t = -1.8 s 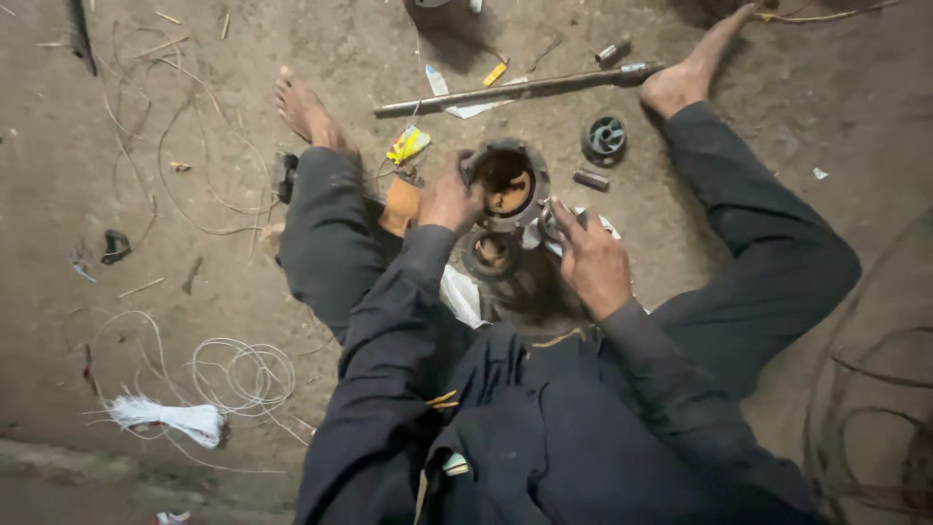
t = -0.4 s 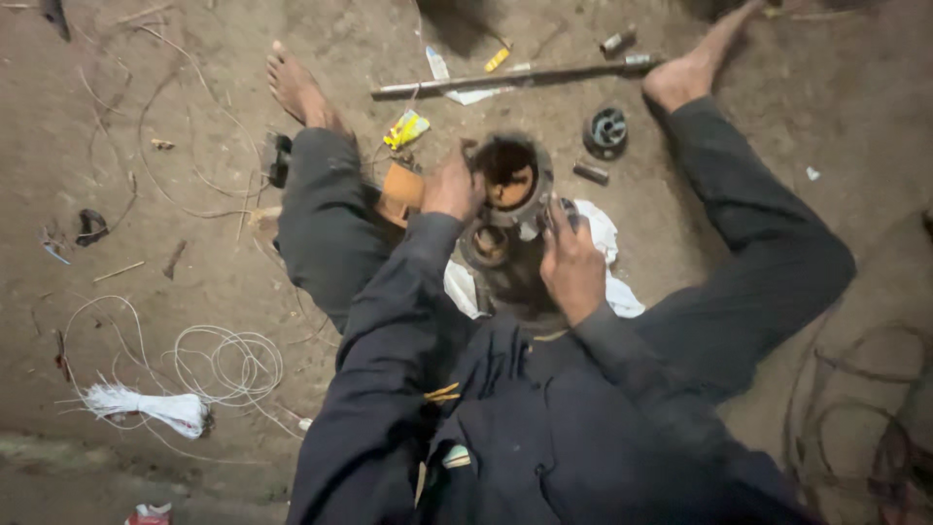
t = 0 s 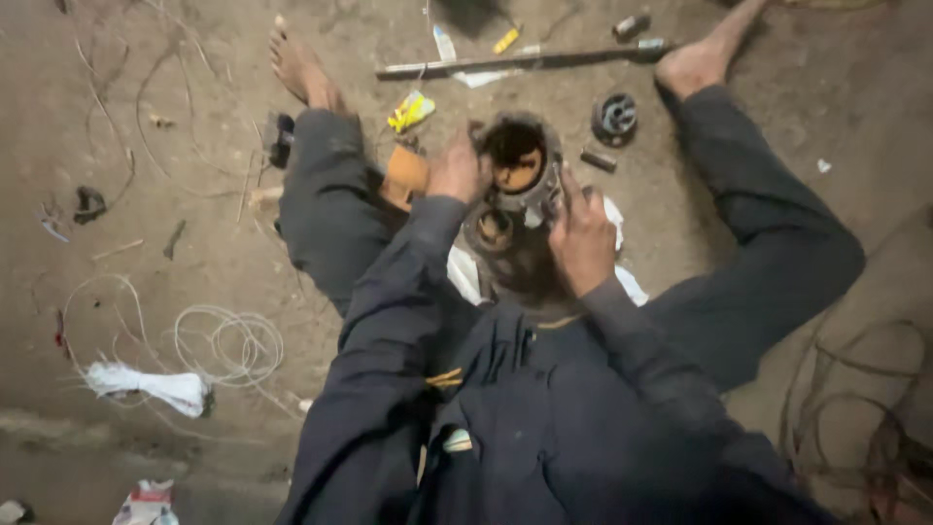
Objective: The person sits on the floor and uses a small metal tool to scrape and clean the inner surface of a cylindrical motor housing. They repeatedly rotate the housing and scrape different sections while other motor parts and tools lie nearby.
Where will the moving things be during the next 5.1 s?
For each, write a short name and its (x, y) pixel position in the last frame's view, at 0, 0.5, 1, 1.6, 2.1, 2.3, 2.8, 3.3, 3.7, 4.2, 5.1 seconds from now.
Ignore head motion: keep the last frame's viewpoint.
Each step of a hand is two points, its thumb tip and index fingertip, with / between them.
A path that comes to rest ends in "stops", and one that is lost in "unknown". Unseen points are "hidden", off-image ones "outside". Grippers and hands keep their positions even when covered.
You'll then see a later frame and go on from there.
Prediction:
dark cylindrical motor housing: (518, 160) (514, 160) (510, 165) (514, 159) (513, 157) (511, 157) (512, 154) (511, 154) (504, 151) stops
small flat metal scraper: (560, 187) (554, 184) (558, 186) (567, 194) (560, 182) (568, 200) (555, 201) (555, 190) (563, 167) (559, 165) (550, 202)
left hand: (505, 134)/(490, 87) (516, 140)/(486, 77) (564, 176)/(444, 135) (564, 172)/(445, 147) (567, 165)/(439, 120) (570, 165)/(438, 124) (566, 167)/(445, 122) (552, 175)/(472, 105) (545, 174)/(491, 137) (541, 179)/(489, 146) (540, 186)/(497, 140)
right hand: (558, 205)/(561, 164) (556, 203)/(556, 152) (555, 199)/(557, 154) (571, 208)/(558, 164) (563, 202)/(549, 161) (565, 209)/(553, 167) (551, 199)/(555, 152) (562, 200)/(549, 158) (579, 179)/(537, 164) (577, 171)/(536, 158) (542, 198)/(541, 155)

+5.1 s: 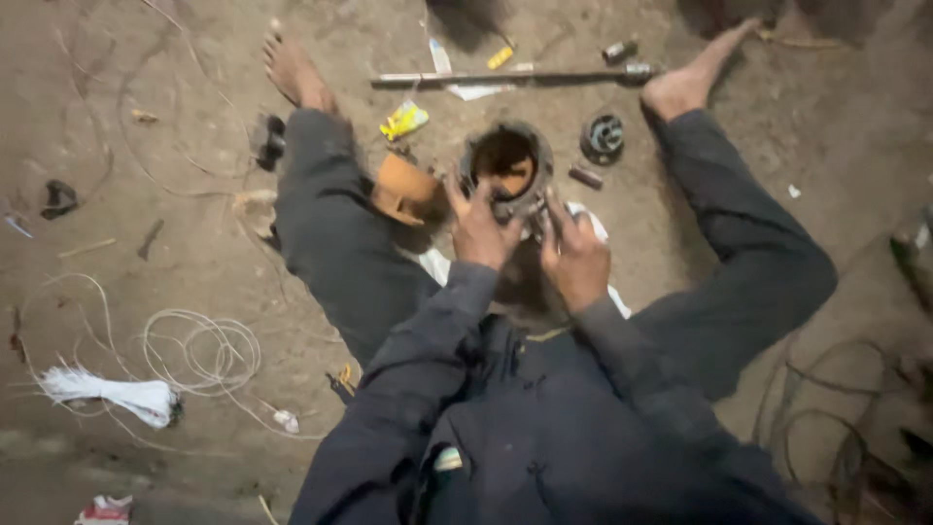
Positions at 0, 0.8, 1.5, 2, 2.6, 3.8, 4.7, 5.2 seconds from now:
dark cylindrical motor housing: (504, 166) (504, 171) (503, 169) (505, 169) (503, 182) (501, 191) (509, 208) (514, 205)
small flat metal scraper: (548, 214) (553, 198) (554, 213) (553, 208) (546, 230) (549, 226) (552, 248) (556, 245)
left hand: (540, 198)/(499, 150) (552, 184)/(509, 143) (546, 184)/(511, 159) (540, 194)/(507, 164) (541, 207)/(497, 166) (537, 217)/(496, 184) (558, 221)/(512, 168) (561, 221)/(515, 170)
right hand: (540, 210)/(541, 167) (533, 188)/(560, 156) (552, 208)/(576, 161) (548, 218)/(555, 171) (545, 221)/(550, 178) (546, 236)/(551, 204) (531, 223)/(540, 192) (534, 224)/(542, 191)

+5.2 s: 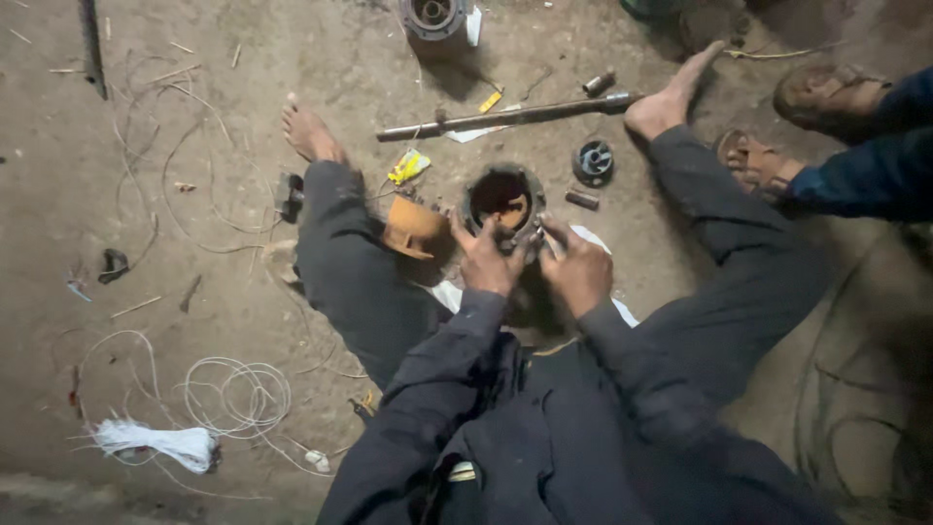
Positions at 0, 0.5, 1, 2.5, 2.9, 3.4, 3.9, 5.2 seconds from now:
dark cylindrical motor housing: (503, 201) (495, 203) (499, 203) (490, 204) (493, 205) (490, 206) (490, 217) (488, 227)
small flat metal scraper: (550, 238) (545, 246) (546, 242) (534, 230) (533, 227) (570, 225) (579, 265) (573, 267)
left hand: (548, 212)/(500, 169) (542, 212)/(496, 174) (545, 209)/(500, 175) (531, 214)/(485, 174) (533, 217)/(487, 176) (524, 229)/(483, 190) (543, 223)/(518, 196) (517, 261)/(524, 207)
right hand: (526, 221)/(530, 188) (525, 221)/(529, 197) (522, 220)/(529, 192) (510, 218)/(502, 184) (504, 218)/(503, 181) (550, 233)/(554, 214) (557, 270)/(559, 241) (561, 273)/(573, 239)

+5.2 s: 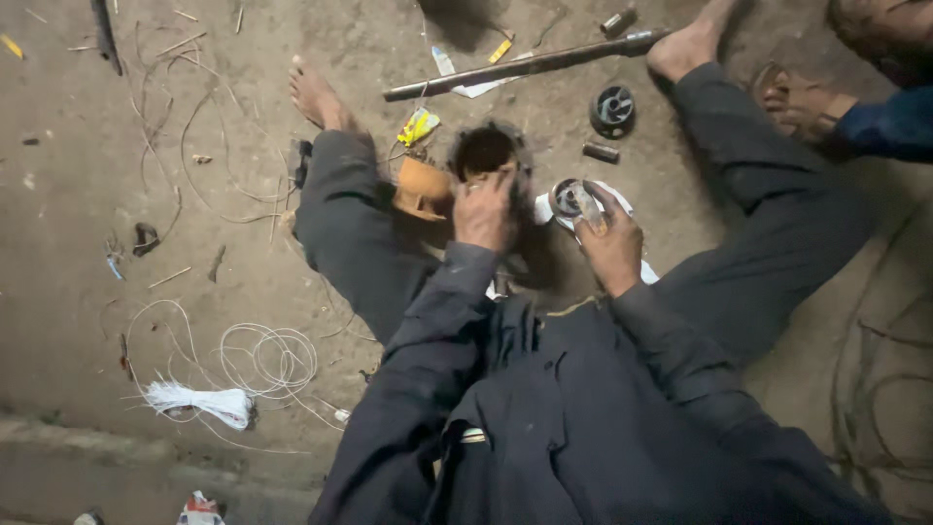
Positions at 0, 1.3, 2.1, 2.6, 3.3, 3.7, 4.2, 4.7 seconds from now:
small flat metal scraper: (586, 204) (554, 199) (544, 192) (551, 187) (550, 177) (557, 181) stops
left hand: (522, 197)/(527, 135) (528, 172)/(522, 117) (529, 167)/(519, 119) (528, 170)/(522, 127) (530, 173)/(527, 126) (530, 171)/(526, 122) (527, 186)/(525, 127) (529, 180)/(524, 141)
right hand: (572, 211)/(586, 171) (541, 185)/(543, 156) (532, 193)/(542, 160) (536, 186)/(546, 154) (535, 170)/(545, 137) (537, 174)/(546, 141) (540, 185)/(546, 154) (536, 181)/(541, 142)

